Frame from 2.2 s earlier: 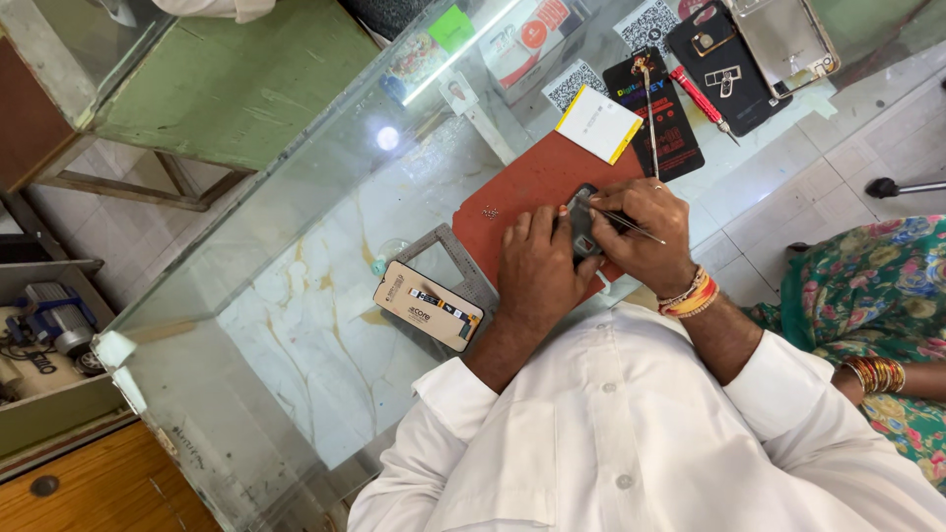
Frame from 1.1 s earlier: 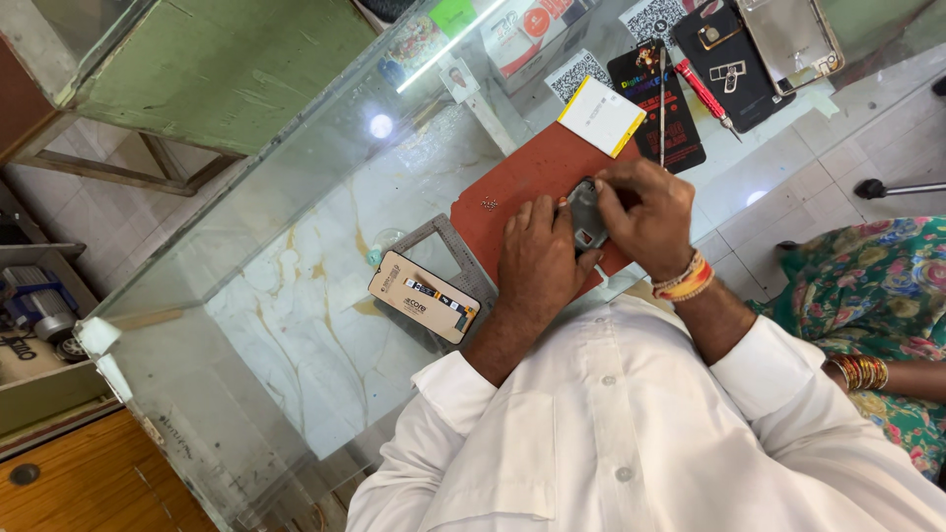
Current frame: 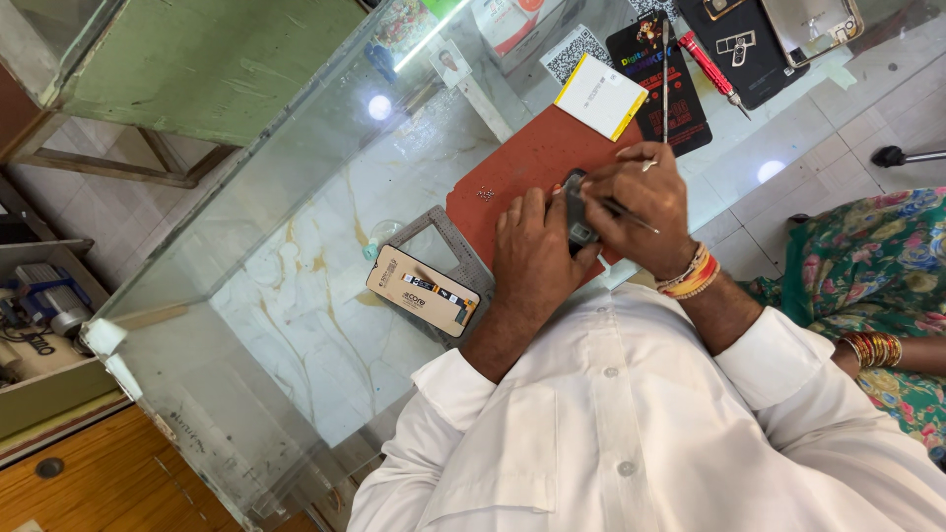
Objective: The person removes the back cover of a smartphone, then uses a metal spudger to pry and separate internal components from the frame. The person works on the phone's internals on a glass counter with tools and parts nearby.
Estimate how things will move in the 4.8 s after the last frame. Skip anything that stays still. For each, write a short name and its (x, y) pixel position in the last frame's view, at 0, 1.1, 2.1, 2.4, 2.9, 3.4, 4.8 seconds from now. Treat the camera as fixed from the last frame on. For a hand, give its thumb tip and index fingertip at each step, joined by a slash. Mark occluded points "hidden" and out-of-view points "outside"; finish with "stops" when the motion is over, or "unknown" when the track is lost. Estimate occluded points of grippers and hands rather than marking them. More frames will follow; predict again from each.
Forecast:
metal tweezers: (627, 216) (617, 219) (597, 124) (617, 143) (618, 144) (610, 175) (623, 213)
right hand: (585, 196)/(593, 196) (584, 192)/(595, 191) (576, 148)/(590, 150) (583, 158)/(594, 158) (585, 155)/(598, 155) (592, 182)/(598, 172) (577, 192)/(589, 191)

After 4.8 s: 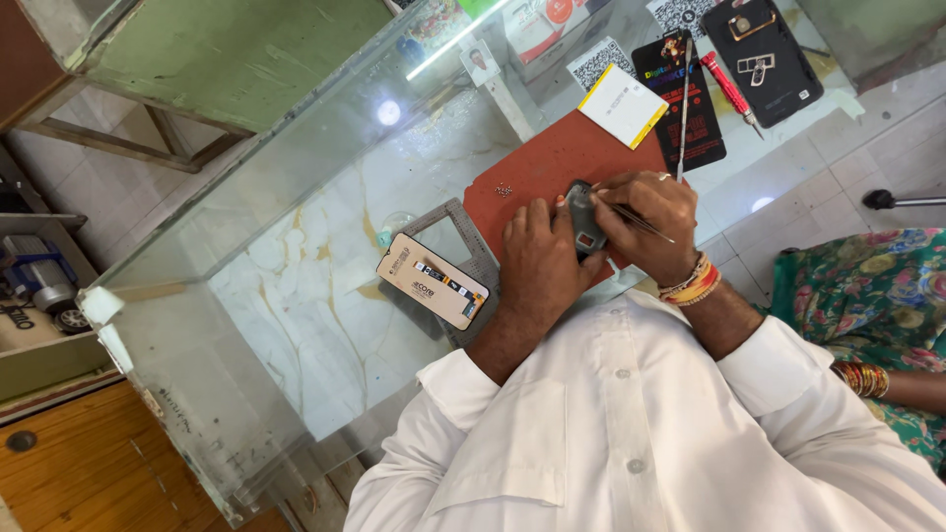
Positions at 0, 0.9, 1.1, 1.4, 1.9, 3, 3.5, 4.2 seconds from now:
metal tweezers: (637, 220) (668, 165) (658, 192) (671, 189) (666, 193) (718, 196) (662, 222) (629, 219)
left hand: (599, 257)/(561, 198) (606, 248)/(562, 204) (571, 204)/(563, 195) (577, 182)/(570, 183) (581, 181)/(575, 178) (565, 215)/(569, 218) (613, 250)/(575, 195) (605, 240)/(578, 196)
right hand: (594, 196)/(605, 196) (618, 169)/(629, 173) (614, 194)/(625, 191) (619, 189)/(631, 188) (620, 192)/(635, 190) (673, 195)/(675, 206) (624, 206)/(631, 193) (595, 202)/(600, 195)

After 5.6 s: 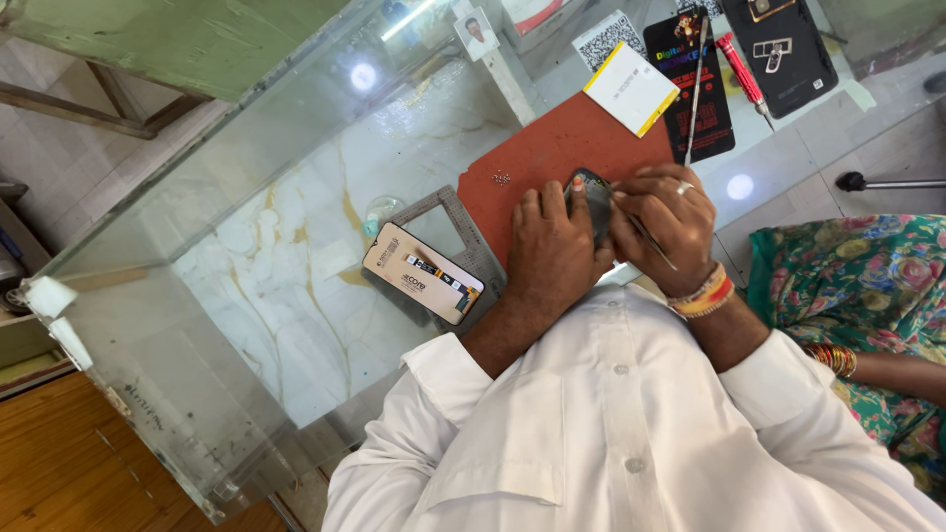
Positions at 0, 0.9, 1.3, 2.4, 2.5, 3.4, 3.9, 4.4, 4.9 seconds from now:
metal tweezers: (645, 236) (637, 220) (636, 206) (640, 198) (642, 198) (686, 226) (692, 221) (713, 224) (714, 219)
left hand: (602, 239)/(575, 184) (607, 237)/(580, 181) (608, 233)/(580, 181) (608, 235)/(579, 180) (609, 234)/(581, 180) (614, 238)/(579, 179) (614, 237)/(578, 179) (609, 238)/(598, 200) (572, 203)/(556, 220)
right hand: (614, 202)/(621, 202) (604, 194)/(616, 195) (601, 185)/(611, 186) (601, 179)/(609, 182) (600, 181)/(607, 182) (650, 204)/(658, 210) (652, 204)/(661, 208) (657, 220)/(662, 216) (666, 207)/(672, 200)

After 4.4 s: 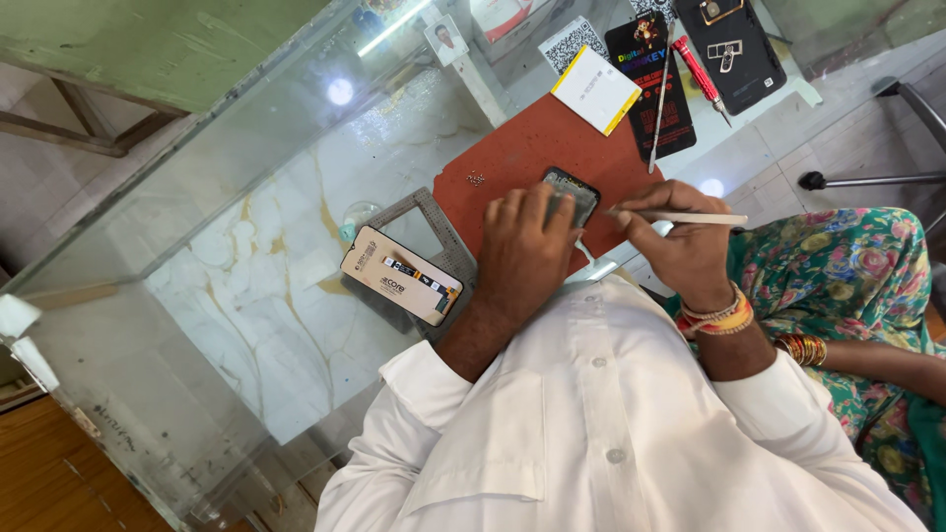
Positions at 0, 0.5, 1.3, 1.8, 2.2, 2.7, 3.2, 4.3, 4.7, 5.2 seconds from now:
metal tweezers: (677, 217) (677, 213) (609, 160) (627, 167) (603, 146) (605, 144) (615, 156) (674, 164) (674, 148) (683, 127)
left hand: (579, 235)/(567, 197) (542, 202)/(527, 218) (586, 235)/(550, 180) (586, 236)/(551, 181) (586, 233)/(551, 180) (586, 235)/(552, 180) (584, 232)/(550, 179) (585, 234)/(550, 179) (586, 197)/(578, 166) (546, 150)/(543, 148)
right hand: (624, 216)/(629, 211) (631, 203)/(637, 195) (578, 168)/(584, 160) (594, 176)/(599, 168) (575, 161)/(582, 155) (575, 161)/(578, 154) (582, 168)/(586, 161) (632, 169)/(629, 167) (630, 158)/(627, 157) (639, 136)/(637, 133)

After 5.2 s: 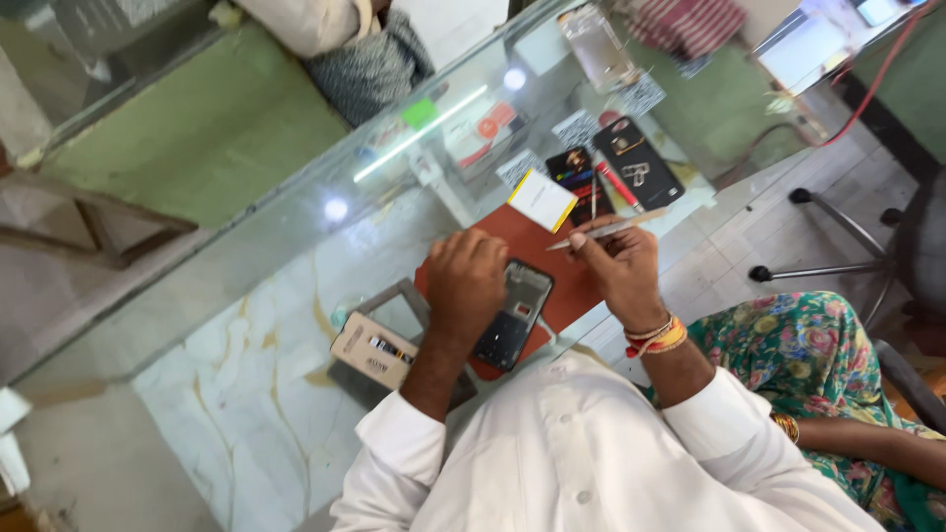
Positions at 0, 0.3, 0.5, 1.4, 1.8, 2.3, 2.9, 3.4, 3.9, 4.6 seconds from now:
metal tweezers: (608, 229) (625, 246) (631, 273) (557, 259) (539, 256) (541, 296) (542, 303) stops
dark opened smartphone frame: (513, 315) (513, 315) (513, 315) (529, 306) (500, 303) (507, 298) (510, 296) (508, 295) (511, 294) (522, 291)
left hand: (503, 248)/(501, 247) (457, 223)/(459, 223) (475, 225)/(461, 232) (501, 312)/(492, 324) (501, 359)/(498, 345) (512, 358)/(517, 326) (513, 360)/(516, 331) (518, 358)/(520, 335) (517, 358)/(521, 334) (497, 347)/(486, 335)
right hand: (575, 236)/(574, 234) (592, 249)/(590, 246) (599, 277)/(596, 283) (541, 281)/(543, 269) (530, 264)/(525, 268) (510, 309)/(504, 298) (514, 312)/(508, 305) stops

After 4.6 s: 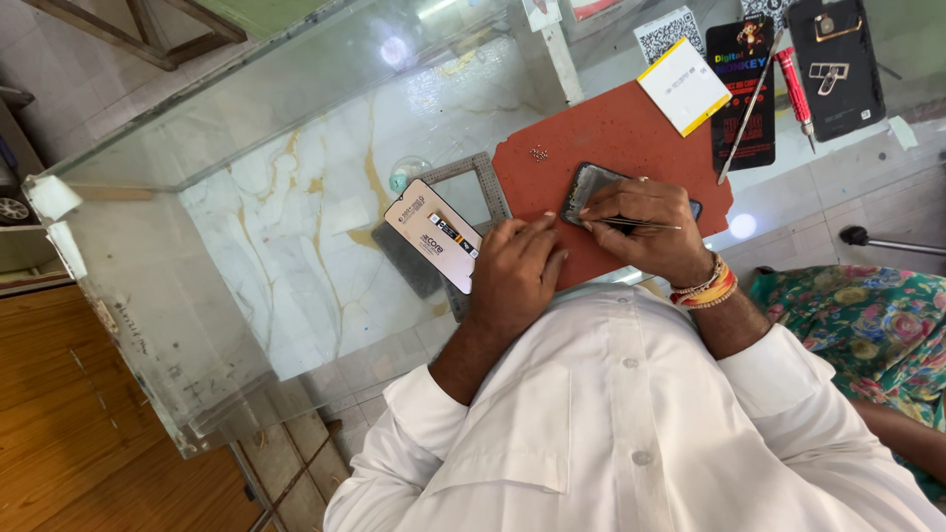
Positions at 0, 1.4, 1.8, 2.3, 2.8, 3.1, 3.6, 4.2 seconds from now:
metal tweezers: (631, 223) (635, 215) (665, 199) (627, 223) (625, 217) (634, 194) (637, 192) (628, 149)
left hand: (562, 254)/(553, 238) (557, 228)/(554, 204) (516, 215)/(511, 221) (547, 229)/(546, 192) (550, 231)/(543, 196) (552, 234)/(547, 203) (584, 237)/(583, 207) (583, 224)/(581, 219)
right hand: (593, 225)/(589, 214) (591, 222)/(593, 210) (621, 202)/(627, 191) (588, 223)/(592, 212) (591, 221)/(593, 212) (596, 193)/(601, 185) (597, 192)/(605, 183) (594, 156)/(599, 158)

